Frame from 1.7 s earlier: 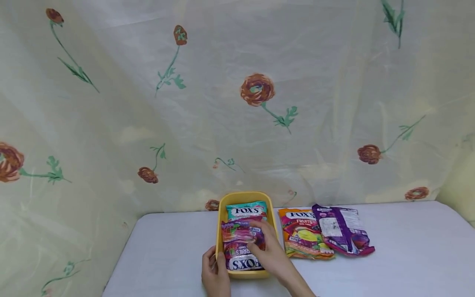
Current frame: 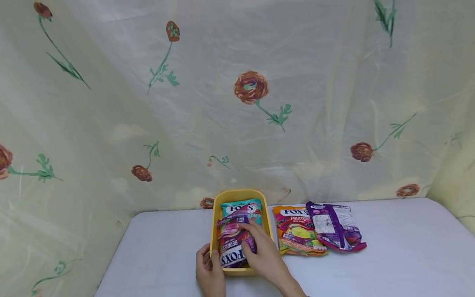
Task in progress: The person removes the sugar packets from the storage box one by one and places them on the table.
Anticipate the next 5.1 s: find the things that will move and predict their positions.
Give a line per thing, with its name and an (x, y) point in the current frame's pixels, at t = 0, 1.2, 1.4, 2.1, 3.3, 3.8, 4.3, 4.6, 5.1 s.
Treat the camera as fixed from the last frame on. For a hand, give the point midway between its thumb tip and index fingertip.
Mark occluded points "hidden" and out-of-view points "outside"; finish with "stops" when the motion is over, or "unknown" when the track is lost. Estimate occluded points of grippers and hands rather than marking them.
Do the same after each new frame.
purple Fox's Berries candy packet: (237, 241) (238, 238) (242, 232) (252, 235) (269, 241) (277, 244) (282, 248) (286, 251) (292, 255)
right hand: (249, 227) (258, 220) (262, 218) (275, 221) (292, 227) (299, 231) (304, 234) (308, 236) (313, 239)

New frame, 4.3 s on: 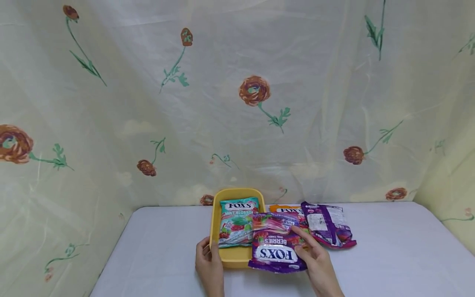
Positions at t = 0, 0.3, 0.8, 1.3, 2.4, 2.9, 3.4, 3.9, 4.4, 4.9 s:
purple Fox's Berries candy packet: (278, 243) (282, 246) (287, 251) (292, 253) (304, 267) (305, 273) (307, 275) (303, 272) (301, 270) (299, 271)
right hand: (298, 229) (302, 231) (307, 234) (311, 237) (320, 249) (325, 260) (326, 263) (323, 265) (322, 266) (329, 259)

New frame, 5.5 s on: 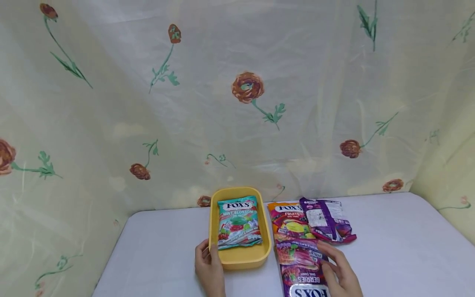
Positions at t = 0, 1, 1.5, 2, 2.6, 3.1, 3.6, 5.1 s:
right hand: (323, 244) (302, 232) (289, 229) (279, 230) (263, 227) (259, 225) (252, 224) (250, 215)

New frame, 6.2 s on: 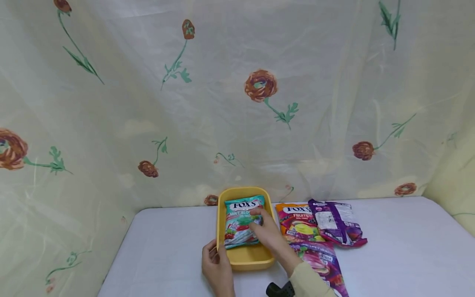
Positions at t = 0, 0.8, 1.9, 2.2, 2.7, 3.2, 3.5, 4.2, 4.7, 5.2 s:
teal Fox's Mint Blossom candy packet: (245, 222) (242, 225) (241, 223) (240, 220) (242, 221) (249, 224) (253, 226) (262, 227) (272, 229) (278, 231)
right hand: (258, 213) (256, 214) (256, 211) (258, 208) (261, 208) (269, 211) (272, 213) (282, 215) (293, 216) (300, 219)

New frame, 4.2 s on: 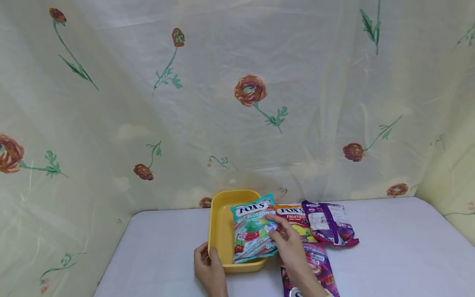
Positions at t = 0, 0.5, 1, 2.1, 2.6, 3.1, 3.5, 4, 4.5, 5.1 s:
teal Fox's Mint Blossom candy packet: (255, 229) (265, 230) (270, 232) (286, 238) (293, 242) (313, 248) (324, 253) (332, 259) (340, 266) (347, 274)
right hand: (275, 216) (286, 217) (292, 220) (309, 227) (315, 227) (333, 234) (343, 239) (351, 245) (359, 254) (369, 268)

